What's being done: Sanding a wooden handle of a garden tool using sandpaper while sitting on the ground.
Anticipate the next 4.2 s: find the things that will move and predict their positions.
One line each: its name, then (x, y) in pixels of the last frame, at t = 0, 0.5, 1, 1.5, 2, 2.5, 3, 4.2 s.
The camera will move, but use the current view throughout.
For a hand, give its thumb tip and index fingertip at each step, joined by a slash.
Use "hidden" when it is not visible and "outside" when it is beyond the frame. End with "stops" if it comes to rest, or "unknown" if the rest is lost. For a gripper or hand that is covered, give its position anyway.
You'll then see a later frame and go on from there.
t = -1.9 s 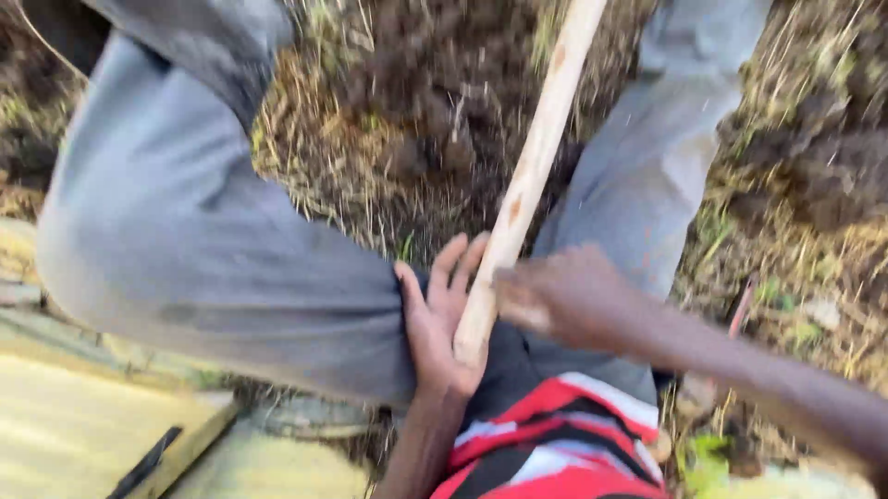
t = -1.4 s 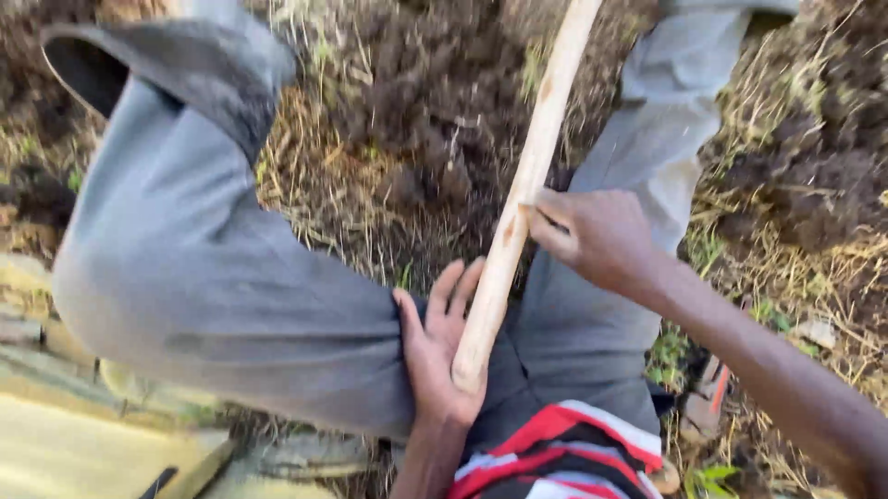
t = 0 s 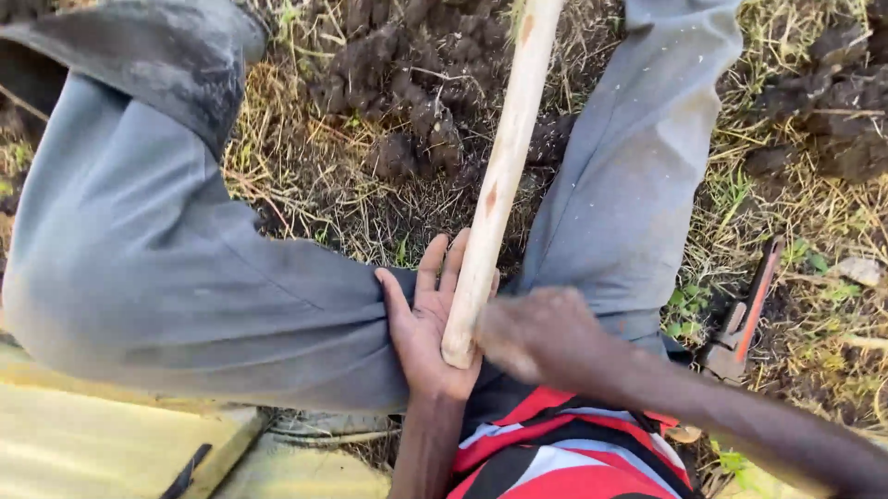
garden fork with pale wooden handle: (504, 173) (508, 166) (512, 154) (510, 181) (516, 164) (506, 183) (512, 165) (509, 172)
small piece of sandpaper: hidden (496, 265) hidden hidden hidden hidden hidden (486, 280)
right hand: (486, 343)/(497, 332) (503, 279)/(519, 275) (487, 338)/(500, 333) (507, 323)/(507, 305) (492, 363)/(497, 349) (495, 328)/(504, 317) (494, 328)/(496, 316) (493, 298)/(506, 294)

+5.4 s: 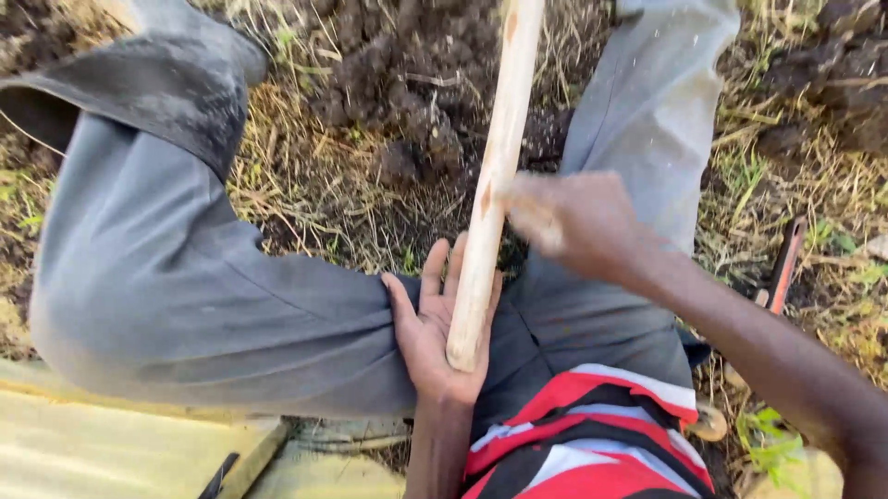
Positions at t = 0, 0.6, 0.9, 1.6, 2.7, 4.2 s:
garden fork with pale wooden handle: (495, 176) (484, 185) (481, 178) (488, 177) (483, 195) (501, 168)
small piece of sandpaper: (501, 197) (469, 290) (462, 316) (468, 333) hidden hidden
right hand: (519, 218)/(505, 188) (484, 311)/(500, 300) (473, 328)/(500, 326) (482, 355)/(500, 335) (494, 332)/(499, 311) (506, 330)/(518, 325)

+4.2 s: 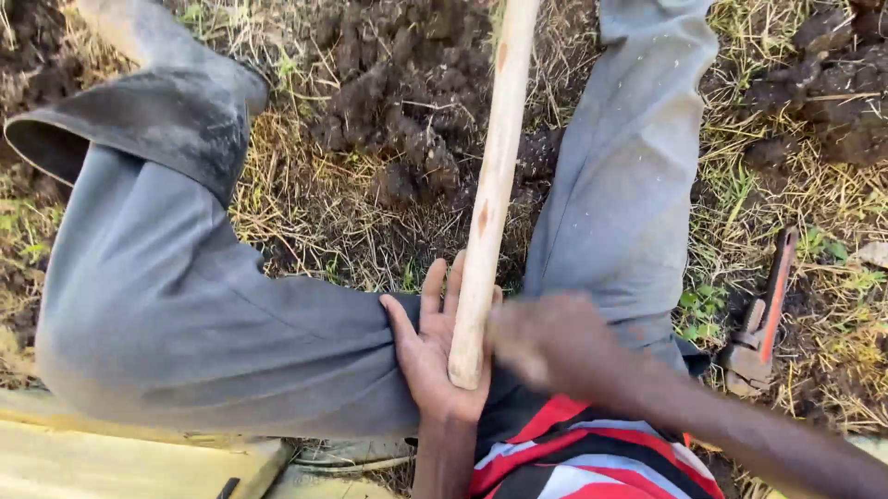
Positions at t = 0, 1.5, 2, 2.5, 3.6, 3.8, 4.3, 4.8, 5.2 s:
garden fork with pale wooden handle: (494, 183) (489, 186) (495, 182) (532, 149) (519, 106) (531, 84) (531, 41) (484, 137) (488, 160)
small piece of sandpaper: hidden hidden (536, 223) (551, 245) (537, 320) (544, 321) (527, 302) (493, 287) (486, 283)
left hand: (384, 304)/(441, 260) (384, 300)/(443, 258) (467, 302)/(500, 270) (532, 329)/(530, 285) (523, 379)/(498, 318) (529, 382)/(505, 324) (525, 340)/(507, 296) (480, 341)/(466, 290) (486, 344)/(470, 289)
right hand: (501, 343)/(513, 338) (488, 342)/(501, 335) (550, 241)/(539, 224) (561, 262)/(545, 243) (544, 340)/(534, 333) (556, 337)/(546, 325) (538, 319)/(527, 304) (506, 303)/(511, 301) (498, 298)/(515, 301)

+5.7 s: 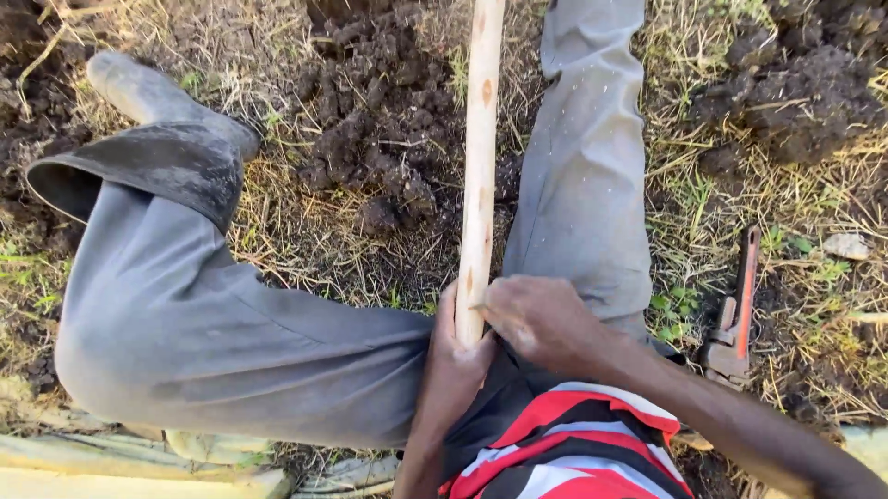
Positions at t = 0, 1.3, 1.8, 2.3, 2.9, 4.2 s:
garden fork with pale wooden handle: (479, 166) (485, 157) (473, 175) (484, 167) (477, 170) (484, 147)
small piece of sandpaper: (477, 306) (490, 235) (476, 254) (493, 213) (473, 276) hidden
right hand: (491, 318)/(501, 317) (502, 250)/(489, 230) (495, 264)/(487, 253) (504, 224)/(502, 214) (492, 292)/(489, 285) (503, 248)/(487, 238)

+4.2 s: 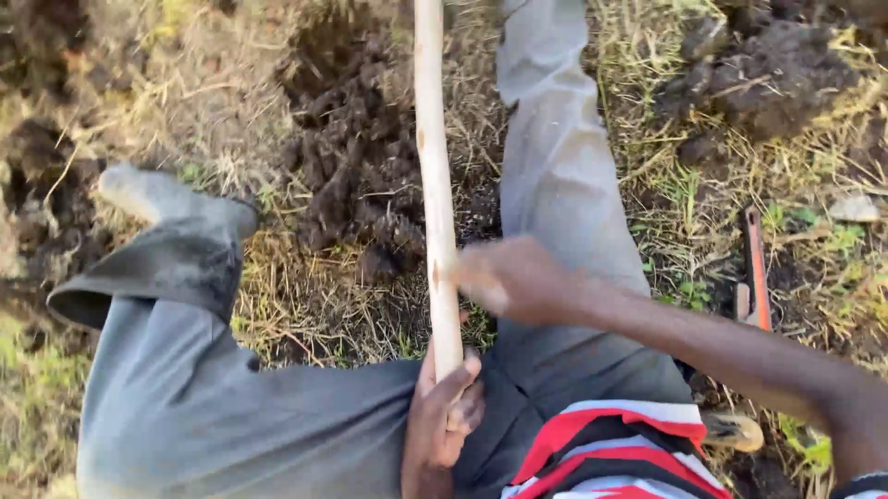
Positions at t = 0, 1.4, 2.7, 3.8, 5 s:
garden fork with pale wooden handle: (436, 187) (417, 229) (430, 216) (419, 229) (427, 225)
small piece of sandpaper: hidden (430, 320) hidden (443, 346) (445, 304)
left hand: (471, 373)/(460, 318) (438, 369)/(442, 319) (336, 363)/(418, 293) (334, 365)/(402, 302) (340, 360)/(404, 306)
right hand: (467, 285)/(451, 276) (448, 332)/(449, 327) (454, 345)/(460, 344) (451, 357)/(452, 350) (450, 312)/(472, 317)

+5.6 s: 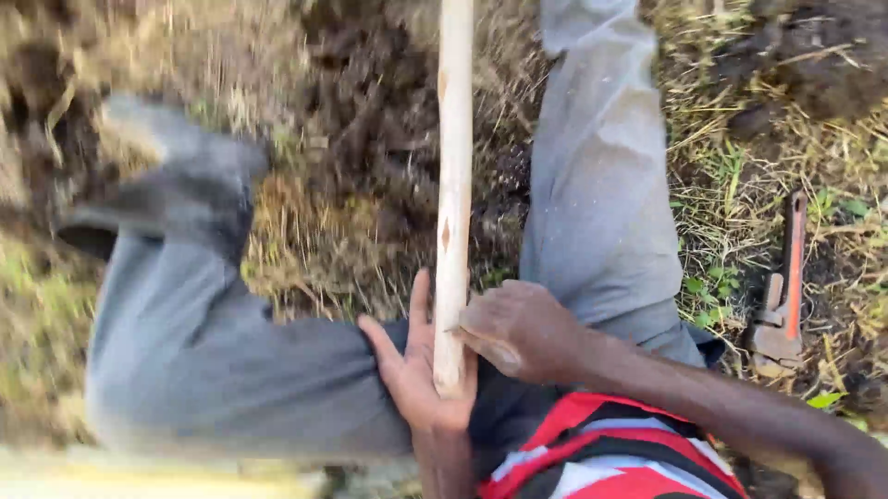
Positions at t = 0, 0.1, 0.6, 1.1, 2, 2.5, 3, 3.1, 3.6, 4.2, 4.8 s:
small piece of sandpaper: (454, 330) (464, 306) (474, 242) (459, 306) hidden hidden (459, 293) (459, 288) (461, 261) (464, 230) hidden
left hand: (362, 324)/(426, 273) (363, 321)/(423, 275) (363, 329)/(433, 281) (365, 308)/(433, 260) (367, 324)/(433, 275) (374, 310)/(435, 267) (373, 311)/(432, 266) (370, 307)/(429, 265) (371, 313)/(434, 269) (374, 307)/(434, 266) (376, 303)/(432, 262)
right hand: (466, 341)/(470, 330) (465, 314)/(480, 310) (482, 250)/(499, 258) (473, 317)/(486, 312) (481, 288)/(479, 284) (486, 276)/(488, 278) (483, 309)/(493, 304) (474, 300)/(478, 315) (481, 279)/(503, 286) (480, 237)/(493, 243) (484, 316)/(491, 314)

